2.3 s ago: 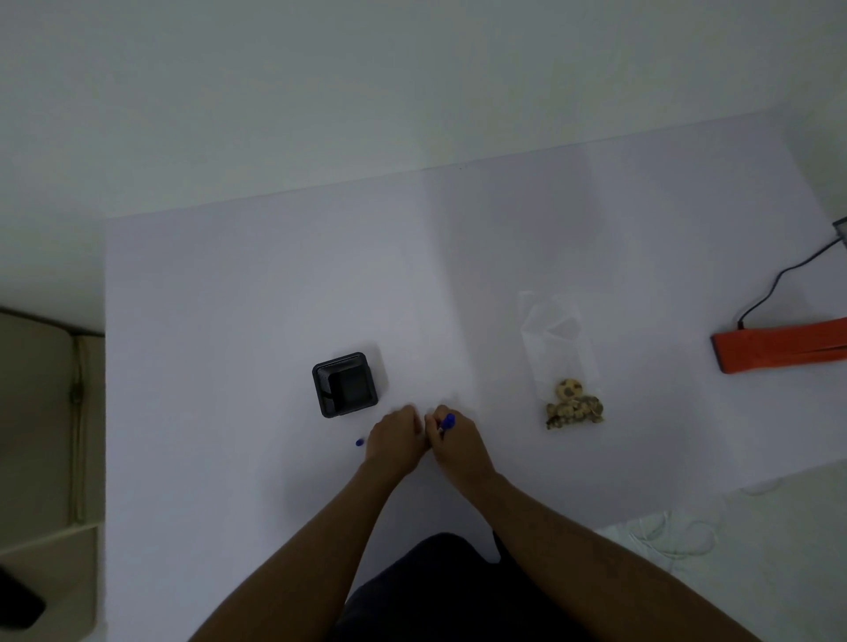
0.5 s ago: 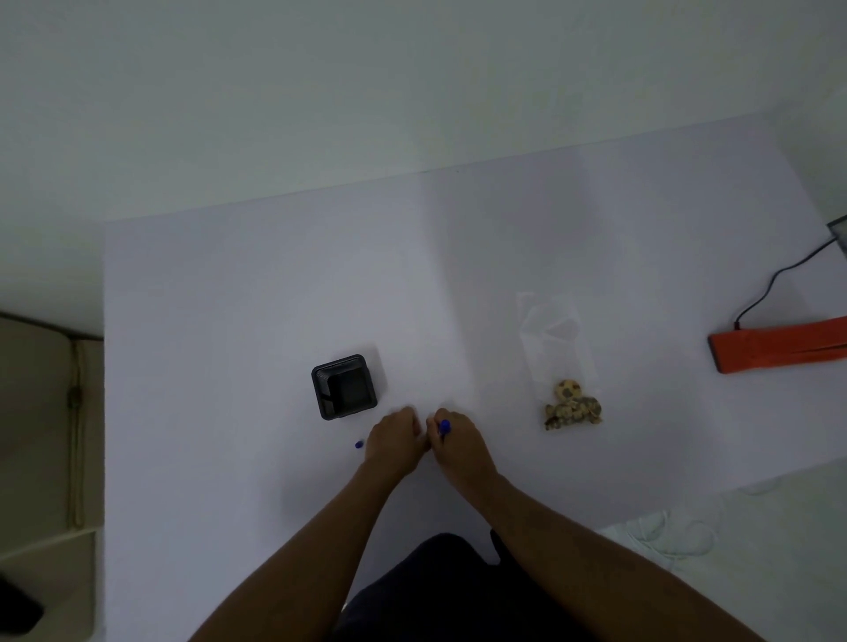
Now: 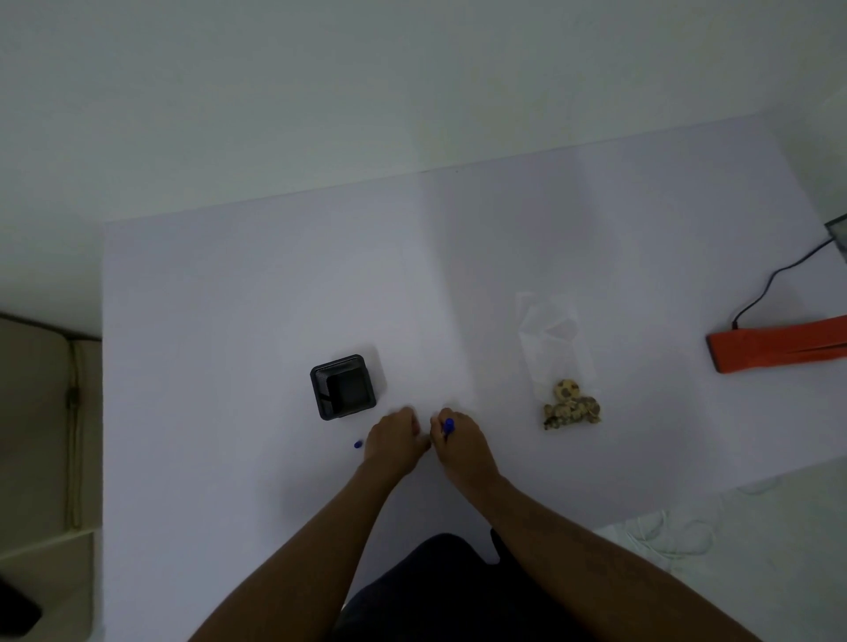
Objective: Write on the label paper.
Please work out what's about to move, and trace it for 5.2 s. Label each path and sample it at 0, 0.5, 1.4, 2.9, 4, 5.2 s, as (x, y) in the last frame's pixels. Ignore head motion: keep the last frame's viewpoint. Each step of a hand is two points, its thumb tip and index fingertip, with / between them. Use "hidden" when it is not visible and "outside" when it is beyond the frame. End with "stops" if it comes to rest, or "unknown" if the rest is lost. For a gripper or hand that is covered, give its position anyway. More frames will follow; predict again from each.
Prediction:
blue marker pen: (447, 428) (447, 437) (445, 434) (443, 429) (453, 432) (419, 430)
left hand: (427, 433)/(416, 434) (426, 432)/(414, 433) (429, 428)/(416, 433) (429, 434)/(416, 434) (429, 433)/(416, 434) (353, 432)/(364, 435)
right hand: (438, 422)/(442, 441) (432, 426)/(434, 443) (433, 426)/(435, 444) (442, 429)/(440, 444) (439, 423)/(441, 444) (399, 407)/(386, 428)

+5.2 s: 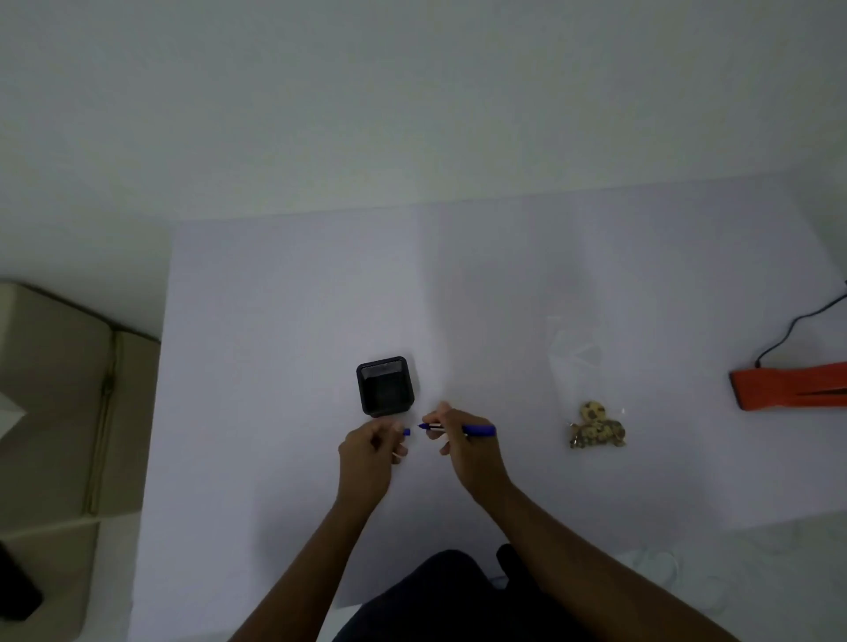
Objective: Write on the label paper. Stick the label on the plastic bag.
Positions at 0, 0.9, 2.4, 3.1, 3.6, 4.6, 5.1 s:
blue marker pen: (458, 429) (472, 393) (370, 366) (373, 366) (348, 278) stops
small blue pen cap: (405, 432) (389, 401) (339, 359) (357, 351) (333, 266) (332, 259) (332, 259)
black mesh pen holder: (385, 387) (385, 387) (385, 387) (382, 373) (360, 286) stops
left hand: (392, 428)/(402, 432) (367, 393)/(386, 391) (329, 340)/(331, 362) (360, 362)/(356, 364) (354, 283)/(357, 290) (475, 456)/(468, 457) (471, 441)/(461, 451)
right hand: (441, 405)/(426, 426) (467, 360)/(425, 389) (421, 361)/(421, 381) (403, 378)/(405, 385) (393, 299)/(381, 299) (512, 467)/(491, 442) (509, 475)/(487, 447)

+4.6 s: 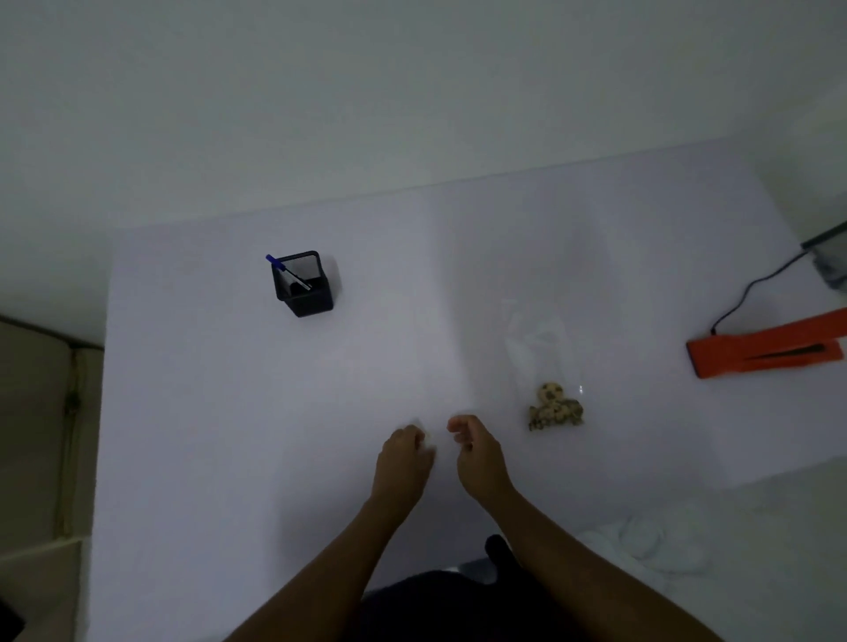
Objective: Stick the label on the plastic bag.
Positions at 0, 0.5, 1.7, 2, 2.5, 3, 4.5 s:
small white sticker label: (427, 439) hidden hidden (420, 437) (444, 400) (503, 370) (533, 370)
left hand: (432, 447)/(426, 449) (429, 432)/(419, 443) (423, 435)/(423, 441) (409, 432)/(406, 443) (432, 408)/(440, 404) (488, 371)/(492, 366) (533, 365)/(531, 374)
right hand: (472, 455)/(450, 431) (469, 462)/(446, 437) (455, 451)/(436, 428) (457, 454)/(437, 429) (461, 385)/(443, 414) (516, 376)/(515, 376) (547, 367)/(554, 373)

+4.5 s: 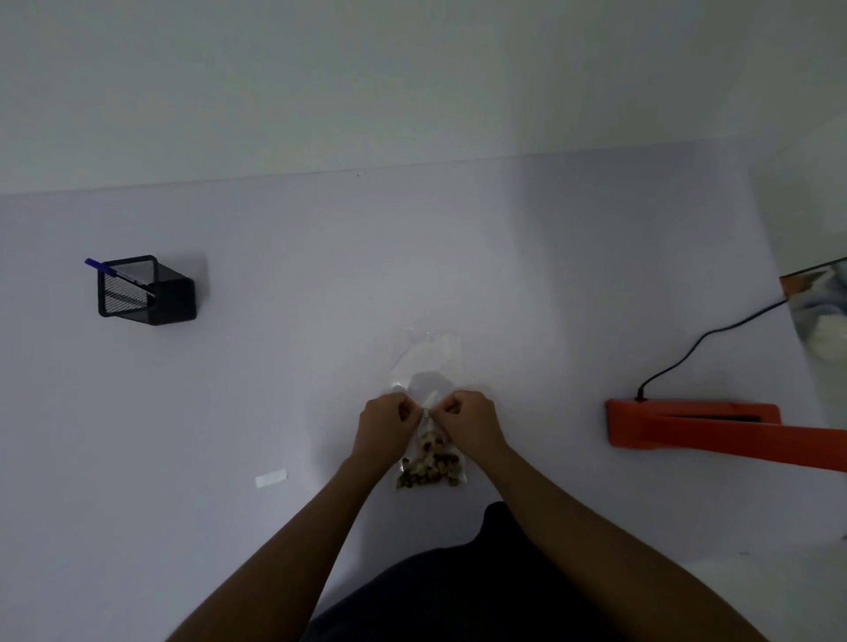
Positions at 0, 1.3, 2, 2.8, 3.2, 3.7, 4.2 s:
left hand: (417, 409)/(412, 420) (419, 393)/(402, 399) (424, 407)/(400, 387) (419, 410)/(400, 390) (416, 411)/(401, 390) (421, 411)/(401, 390) (408, 415)/(386, 415)
right hand: (434, 413)/(442, 420) (430, 410)/(459, 422) (425, 411)/(456, 421) (434, 410)/(457, 418) (444, 413)/(459, 419) (433, 404)/(459, 415) (469, 429)/(481, 449)

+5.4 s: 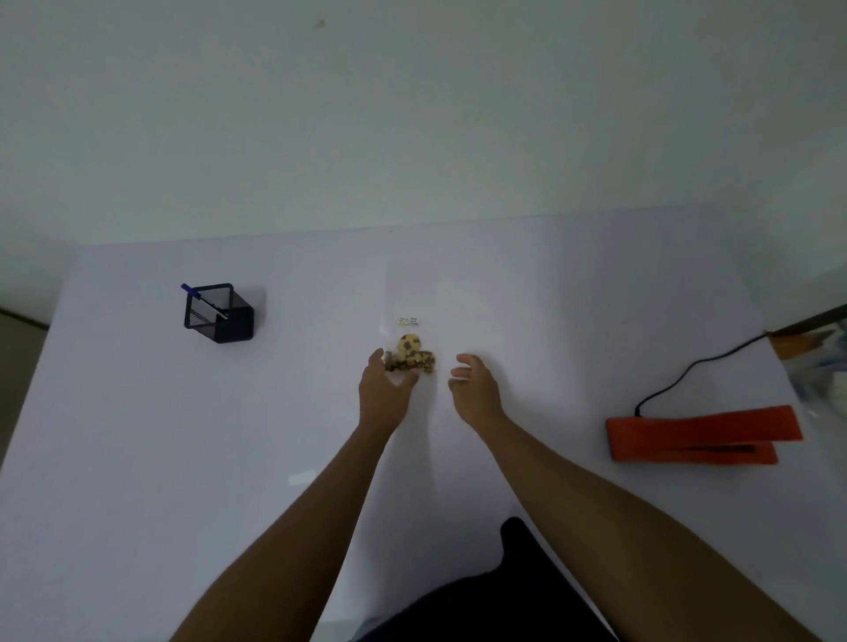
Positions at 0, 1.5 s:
small white sticker label: (409, 322) (477, 306)
clear plastic bag of cookies: (410, 324) (474, 324)
orange heat sealer: (700, 437) (652, 336)
left hand: (417, 371)/(388, 354) (639, 319)/(604, 334)
right hand: (455, 383)/(456, 362) (700, 379)/(702, 349)

